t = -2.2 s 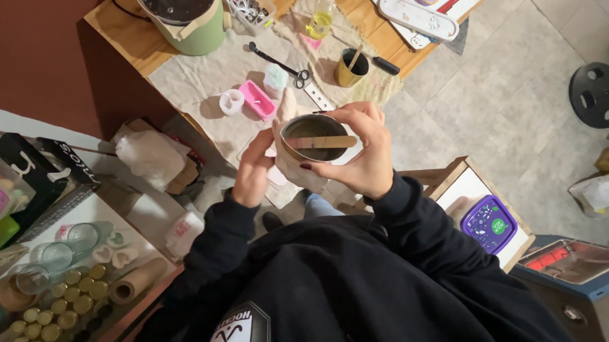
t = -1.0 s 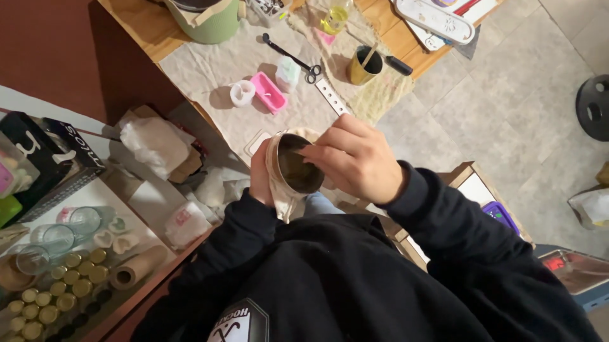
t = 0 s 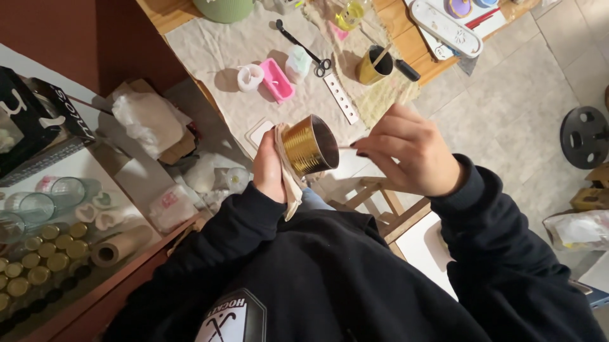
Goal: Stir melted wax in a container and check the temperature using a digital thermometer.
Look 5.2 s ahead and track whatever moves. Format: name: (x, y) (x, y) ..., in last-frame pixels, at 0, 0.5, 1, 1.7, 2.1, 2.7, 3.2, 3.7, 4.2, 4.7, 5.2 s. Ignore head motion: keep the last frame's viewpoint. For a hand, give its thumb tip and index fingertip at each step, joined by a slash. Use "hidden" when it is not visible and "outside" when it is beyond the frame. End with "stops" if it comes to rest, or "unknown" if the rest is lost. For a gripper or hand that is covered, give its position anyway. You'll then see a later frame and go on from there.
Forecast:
gold metal pouring can: (310, 146) (303, 156) (305, 161) (325, 164) (355, 156) (375, 146) (380, 148) (379, 152) (378, 156) (379, 154) (389, 148)
wooden stirring stick: (344, 148) (340, 154) (344, 165) (360, 161) (399, 183) (428, 143) (431, 139) (432, 147) (423, 154) (422, 149) (432, 115)
cream cloth rag: (289, 185) (282, 189) (285, 192) (301, 192) (336, 189) (353, 180) (353, 182) (354, 186) (353, 190) (354, 188) (365, 189)
left hand: (272, 129)/(301, 124) (270, 141)/(291, 143) (275, 143)/(295, 146) (301, 142)/(323, 145) (337, 135)/(358, 143) (359, 126)/(383, 132) (362, 124)/(384, 134) (358, 125)/(384, 137) (357, 127)/(386, 139) (359, 130)/(386, 140) (369, 138)/(399, 146)
right hand: (362, 149)/(359, 143) (357, 157)/(349, 150) (362, 164)/(355, 159) (383, 169)/(376, 162) (414, 183)/(409, 179) (438, 144)/(438, 140) (440, 147)/(442, 139) (448, 156)/(446, 149) (434, 165)/(437, 157) (434, 161)/(435, 152) (456, 116)/(455, 110)

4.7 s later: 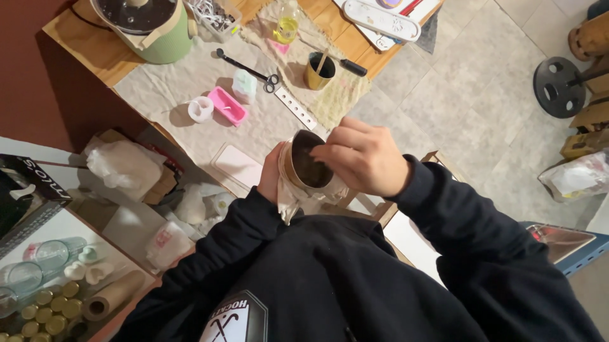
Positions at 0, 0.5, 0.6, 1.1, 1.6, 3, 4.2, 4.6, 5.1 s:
gold metal pouring can: (308, 160) (312, 153) (312, 154) (297, 124) (289, 109) (300, 157) (301, 147) (301, 148) (313, 143)
wooden stirring stick: (312, 154) (315, 122) (315, 123) (300, 104) (298, 97) (302, 148) (318, 161) stops
cream cloth rag: (291, 196) (298, 196) (298, 196) (284, 163) (279, 150) (282, 189) (280, 182) (282, 113) (291, 100)
left hand: (286, 141)/(311, 145) (292, 147)/(321, 150) (292, 148)/(320, 150) (275, 107)/(302, 107) (266, 92)/(289, 92) (279, 132)/(304, 135) (277, 129)/(301, 130) (261, 133)/(284, 116) (273, 127)/(284, 105)
right hand: (324, 163)/(319, 155) (335, 118)/(329, 115) (335, 116)/(328, 113) (323, 109)/(322, 103) (312, 94)/(309, 88) (310, 153)/(308, 146) (297, 173)/(316, 130) (298, 175)/(322, 130) (306, 172)/(331, 126)

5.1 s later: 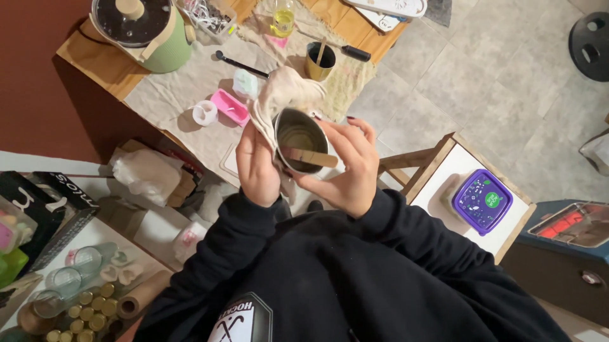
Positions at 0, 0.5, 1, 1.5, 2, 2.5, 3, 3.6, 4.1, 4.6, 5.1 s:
gold metal pouring can: (301, 142) (293, 141) (290, 158) (291, 161) (297, 156) (299, 152) (309, 149) (317, 144) (317, 144) (318, 140) (310, 138)
wooden stirring stick: (311, 157) (311, 157) (284, 171) (276, 140) (271, 135) (285, 129) (292, 127) (302, 118) (303, 111) (301, 125) (303, 114)
cream cloth rag: (278, 100) (269, 144) (292, 197) (300, 205) (306, 200) (305, 199) (311, 196) (313, 192) (313, 193) (310, 186) (299, 176)
left hand: (263, 129)/(273, 106) (259, 131)/(288, 120) (260, 139)/(292, 134) (285, 151)/(303, 134) (287, 141)/(311, 126) (290, 137)/(321, 140) (297, 135)/(328, 138) (291, 132)/(329, 130) (296, 131)/(333, 131) (291, 128)/(317, 119) (273, 131)/(302, 120)
right hand: (298, 171)/(316, 122) (287, 170)/(306, 126) (304, 182)/(303, 175) (290, 137)/(283, 132) (292, 125)/(284, 122) (309, 122)/(298, 115) (315, 116)/(306, 110) (322, 109)/(316, 106) (326, 99)/(324, 93) (323, 116)/(315, 112) (339, 114)/(331, 109)

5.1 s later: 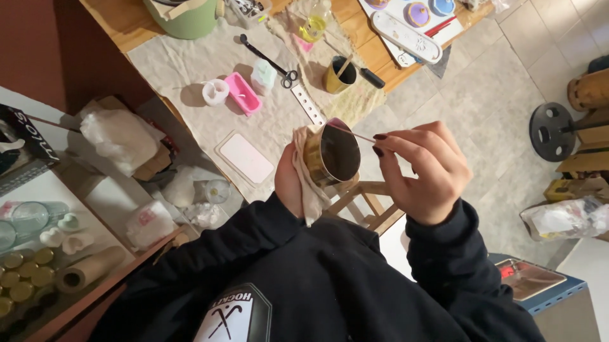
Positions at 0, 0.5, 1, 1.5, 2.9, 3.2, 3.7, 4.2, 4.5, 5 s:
wooden stirring stick: (353, 134) (345, 143) (350, 140) (343, 164) (344, 170) (353, 156) (350, 157) (350, 164) (360, 157) (351, 175)
cream cloth rag: (310, 188) (311, 189) (312, 189) (312, 189) (306, 177) (305, 178) (306, 179) (306, 179) (306, 178) (299, 173)
left hand: (297, 137)/(330, 134) (297, 136)/(326, 133) (299, 138)/(330, 133) (300, 140)/(331, 136) (289, 142)/(314, 135) (287, 144)/(312, 137) (286, 145)/(310, 138) (286, 147)/(310, 137) (290, 146)/(312, 139) (279, 150)/(300, 133)
right hand: (386, 144)/(386, 138) (379, 152)/(375, 151) (384, 146)/(380, 144) (369, 173)/(364, 172) (359, 176)/(361, 173) (371, 171)/(377, 166) (372, 184)/(375, 178) (372, 177)/(373, 173) (382, 182)/(384, 178) (373, 185)/(374, 181)

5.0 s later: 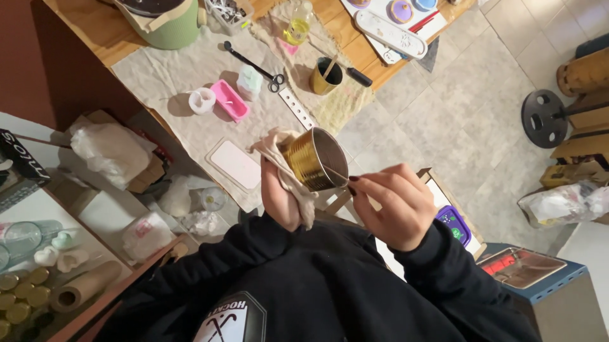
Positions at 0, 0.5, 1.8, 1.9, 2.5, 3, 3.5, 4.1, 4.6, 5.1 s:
gold metal pouring can: (317, 160) (317, 164) (316, 175) (314, 176) (308, 173) (276, 169) (256, 155) (252, 149) (221, 143) (203, 140)
wooden stirring stick: (338, 175) (351, 170) (321, 158) (308, 172) (301, 180) (213, 127) stops
cream cloth rag: (289, 177) (287, 178) (295, 201) (295, 203) (292, 203) (293, 191) (283, 180) (276, 179) (250, 174) (232, 166)
wooden stool with white top: (436, 217) (436, 217) (436, 217) (436, 217) (436, 217) (436, 217) (416, 237) (410, 245) (410, 275) (424, 273)
left hand: (267, 155)/(287, 137) (266, 161)/(284, 139) (285, 147)/(318, 143) (286, 148)/(318, 144) (280, 149)/(308, 148) (295, 139)/(310, 137) (304, 123)/(318, 118) (231, 146)/(246, 125) (198, 142)/(213, 118) (173, 132)/(195, 108)
right hand: (359, 183)/(359, 179) (376, 196)/(379, 190) (341, 165)/(331, 158) (328, 173)/(319, 168) (323, 181)/(317, 176) (400, 185)/(430, 149) (433, 303)/(413, 309) (428, 309)/(407, 304) (425, 336)/(418, 331) (531, 278)/(563, 287)

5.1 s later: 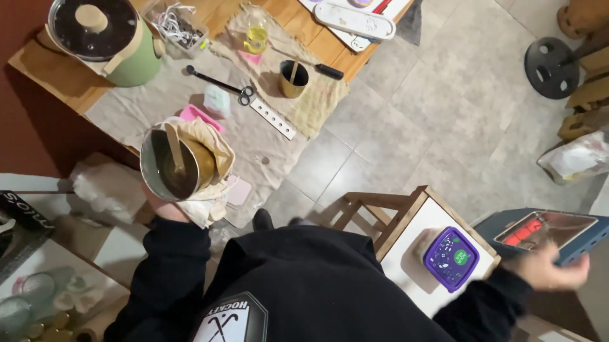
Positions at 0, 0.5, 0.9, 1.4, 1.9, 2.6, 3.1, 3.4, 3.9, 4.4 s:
gold metal pouring can: (176, 165) (189, 162) (218, 163) (235, 173) (232, 199) (230, 199) (229, 198) (228, 197) (229, 194) (234, 171)
cream cloth rag: (211, 185) (226, 162) (257, 156) (271, 162) (268, 181) (266, 180) (265, 179) (265, 179) (266, 176) (270, 155)
black digital probe thermometer: (327, 70) (327, 70) (341, 39) outside (275, 2) (258, 14) (253, 17) stops
left hand: (143, 164)/(162, 135) (166, 115)/(180, 87) (200, 143)/(204, 117) (216, 156)/(218, 130) (206, 183)/(208, 156) (210, 194)/(214, 166) (215, 192)/(221, 163) (216, 191)/(223, 161) (223, 193)/(232, 163) (236, 118)/(247, 87)
right hand: (545, 249)/(581, 255) (338, 66)/(343, 49) (346, 53)/(342, 39) outside (262, 6)/outside (267, 30)/(251, 21) (267, 30)/(248, 23) (265, 30)/(250, 24) (262, 35)/(247, 23) (263, 35)/(248, 21)

